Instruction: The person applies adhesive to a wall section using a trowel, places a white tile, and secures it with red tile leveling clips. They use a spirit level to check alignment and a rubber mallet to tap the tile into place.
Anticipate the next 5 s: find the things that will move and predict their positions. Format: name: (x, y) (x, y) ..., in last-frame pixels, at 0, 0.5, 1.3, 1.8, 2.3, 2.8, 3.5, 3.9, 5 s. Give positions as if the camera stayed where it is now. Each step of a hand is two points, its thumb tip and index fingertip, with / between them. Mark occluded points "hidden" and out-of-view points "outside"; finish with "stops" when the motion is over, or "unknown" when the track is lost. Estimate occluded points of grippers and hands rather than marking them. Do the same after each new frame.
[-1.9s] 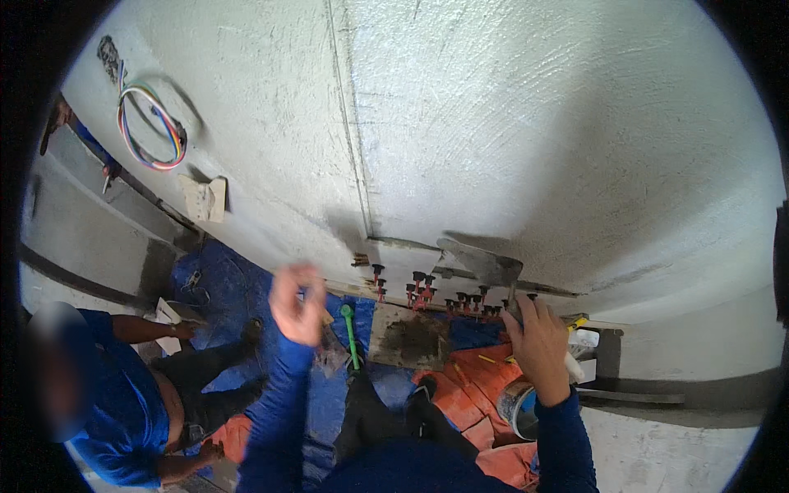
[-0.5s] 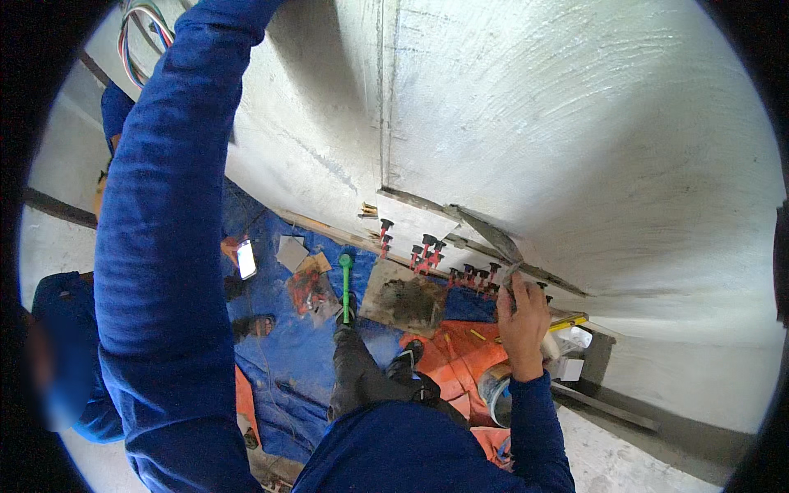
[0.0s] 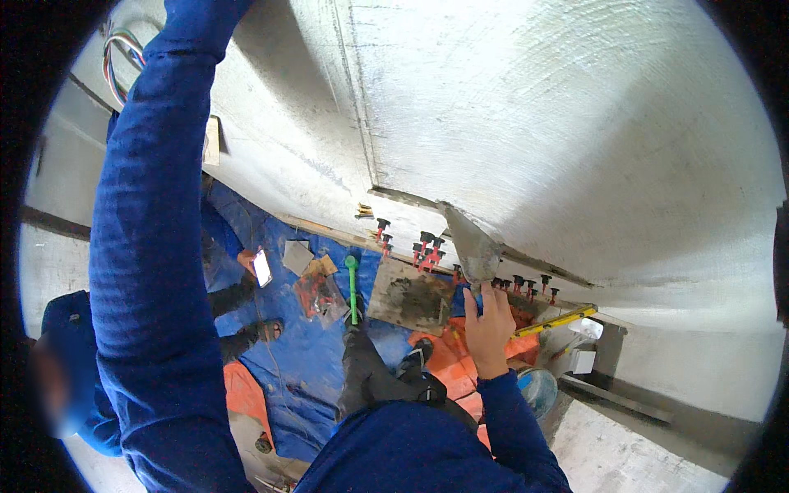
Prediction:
pointed trowel with blue and white handle: (476, 274) (477, 281) (424, 293) (417, 294) (378, 282) (435, 261) (445, 258) (500, 303) (449, 301)
right hand: (470, 293)/(484, 282) (457, 305)/(471, 295) (397, 301)/(404, 297) (387, 297)/(395, 302) (351, 285)/(352, 294) (428, 280)/(440, 265) (451, 277)/(460, 262) (487, 324)/(499, 315) (462, 294)/(437, 293)

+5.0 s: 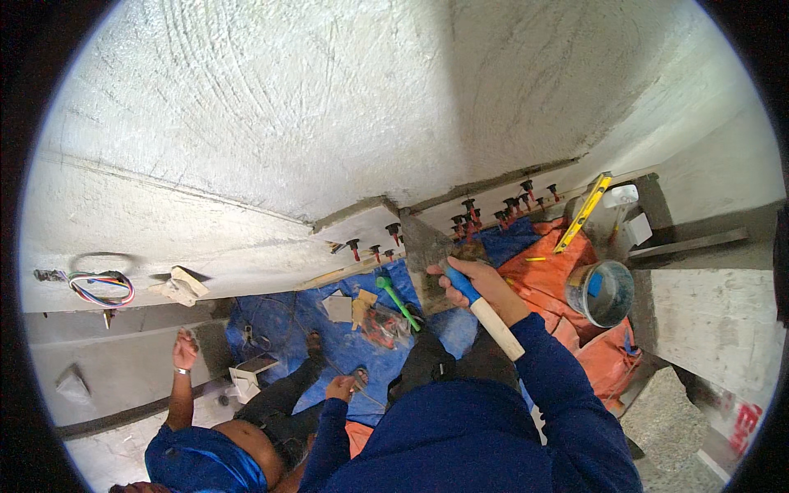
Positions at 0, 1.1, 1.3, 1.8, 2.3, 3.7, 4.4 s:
pointed trowel with blue and white handle: (446, 269) (483, 274) (494, 302) (493, 267) (493, 252) stops
left hand: (352, 376)/(349, 378) (407, 386)/(407, 380) (405, 406)/(405, 405) (435, 290)/(432, 283) (439, 302)/(434, 288) (383, 401)/(372, 427) (312, 249)/(294, 246)
right hand: (450, 256)/(430, 270) (479, 304)/(476, 300) (495, 323)/(491, 313) (479, 293)/(479, 284) (490, 246)/(490, 242) (475, 279)/(470, 268) (410, 203)/(415, 178)

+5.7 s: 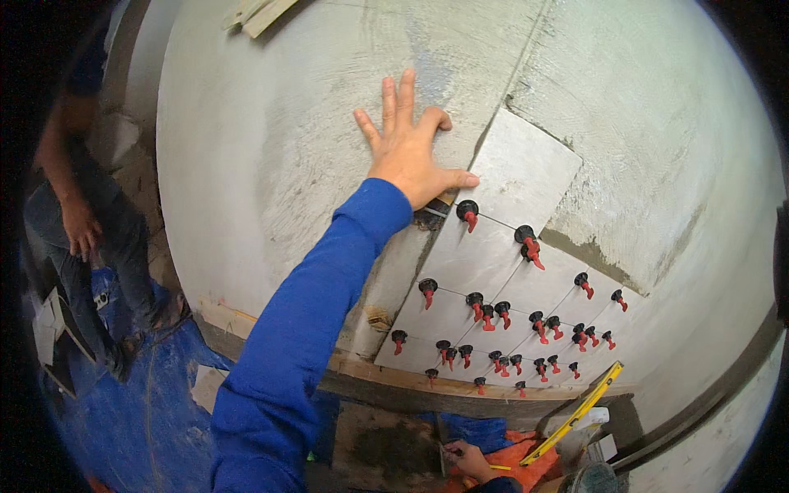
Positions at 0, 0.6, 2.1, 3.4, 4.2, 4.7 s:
left hand: (473, 179)/(444, 130) (433, 161)/(406, 122) (355, 82)/(361, 65) (279, 238)/(296, 230) (288, 257)/(300, 262) (277, 214)/(280, 208)
right hand: (445, 456)/(446, 447) (414, 464)/(405, 447) outside/(409, 492) (330, 320)/(340, 278) (332, 318)/(352, 275) (327, 356)/(324, 326)

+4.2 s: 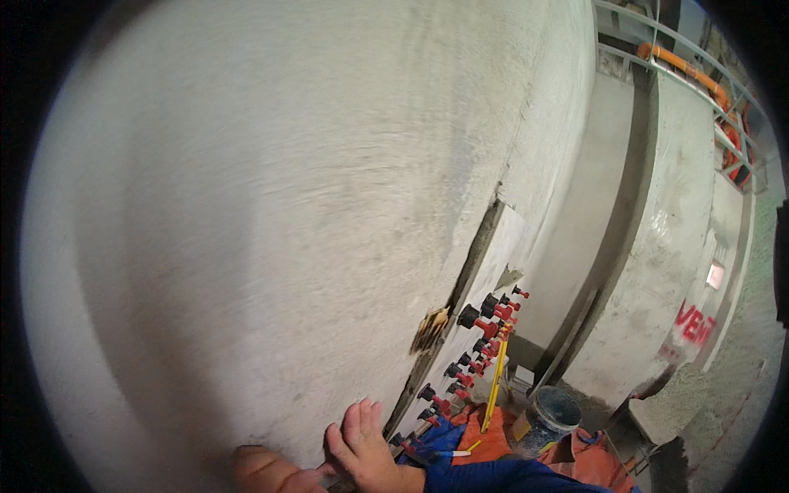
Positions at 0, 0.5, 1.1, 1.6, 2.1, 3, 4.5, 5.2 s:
yellow spirit level: (497, 380) (497, 380) (488, 359) (538, 359) (545, 317) (487, 317) stops
left hand: (297, 483)/(292, 467) (207, 433)/(199, 419) (185, 387)/(126, 357) (257, 391)/(245, 363) (285, 386)/(267, 362) (307, 391)/(299, 369) (280, 416)/(262, 387) (329, 392)/(322, 377)
right hand: (319, 470)/(318, 423) outside/(352, 490) (480, 386)/(491, 381) (525, 368)/(534, 361) (524, 364)/(520, 341) (466, 349)/(473, 347) (465, 351)/(473, 342) (472, 346)/(477, 342)

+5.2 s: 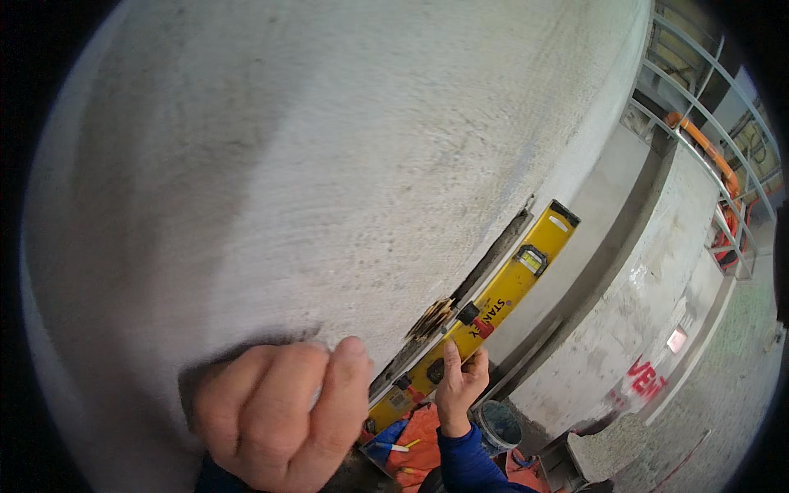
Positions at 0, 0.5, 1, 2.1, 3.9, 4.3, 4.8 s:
yellow spirit level: (478, 318) (482, 314) (480, 317) (476, 317) (503, 378) (458, 381) (458, 381)
left hand: (336, 368)/(343, 351) (336, 368)/(367, 358) (330, 366)/(366, 359) (326, 372)/(358, 359) unknown
right hand: (453, 344)/(458, 342) (455, 344)/(459, 341) (454, 344)/(459, 339) (454, 344)/(459, 340) (469, 398)/(472, 398) (435, 392)/(433, 390) (409, 449)/(413, 442)

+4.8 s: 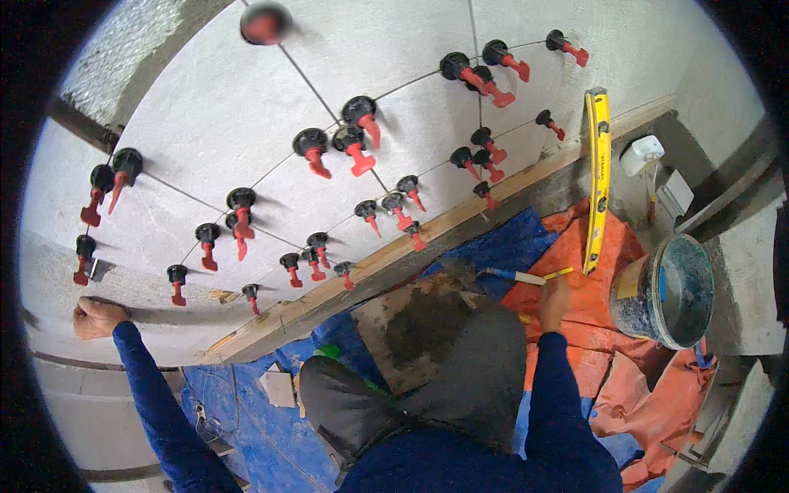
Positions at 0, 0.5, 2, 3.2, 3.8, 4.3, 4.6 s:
green rubber mallet: (330, 354) (330, 354) (307, 338) (360, 310) (69, 249) (68, 235) (66, 244)
right hand: (546, 282)/(555, 273) (563, 342)/(563, 343) (337, 363)/(343, 345) (381, 349)/(391, 332) (147, 286)/(103, 234) (131, 259)/(94, 209) (129, 272)/(91, 219)

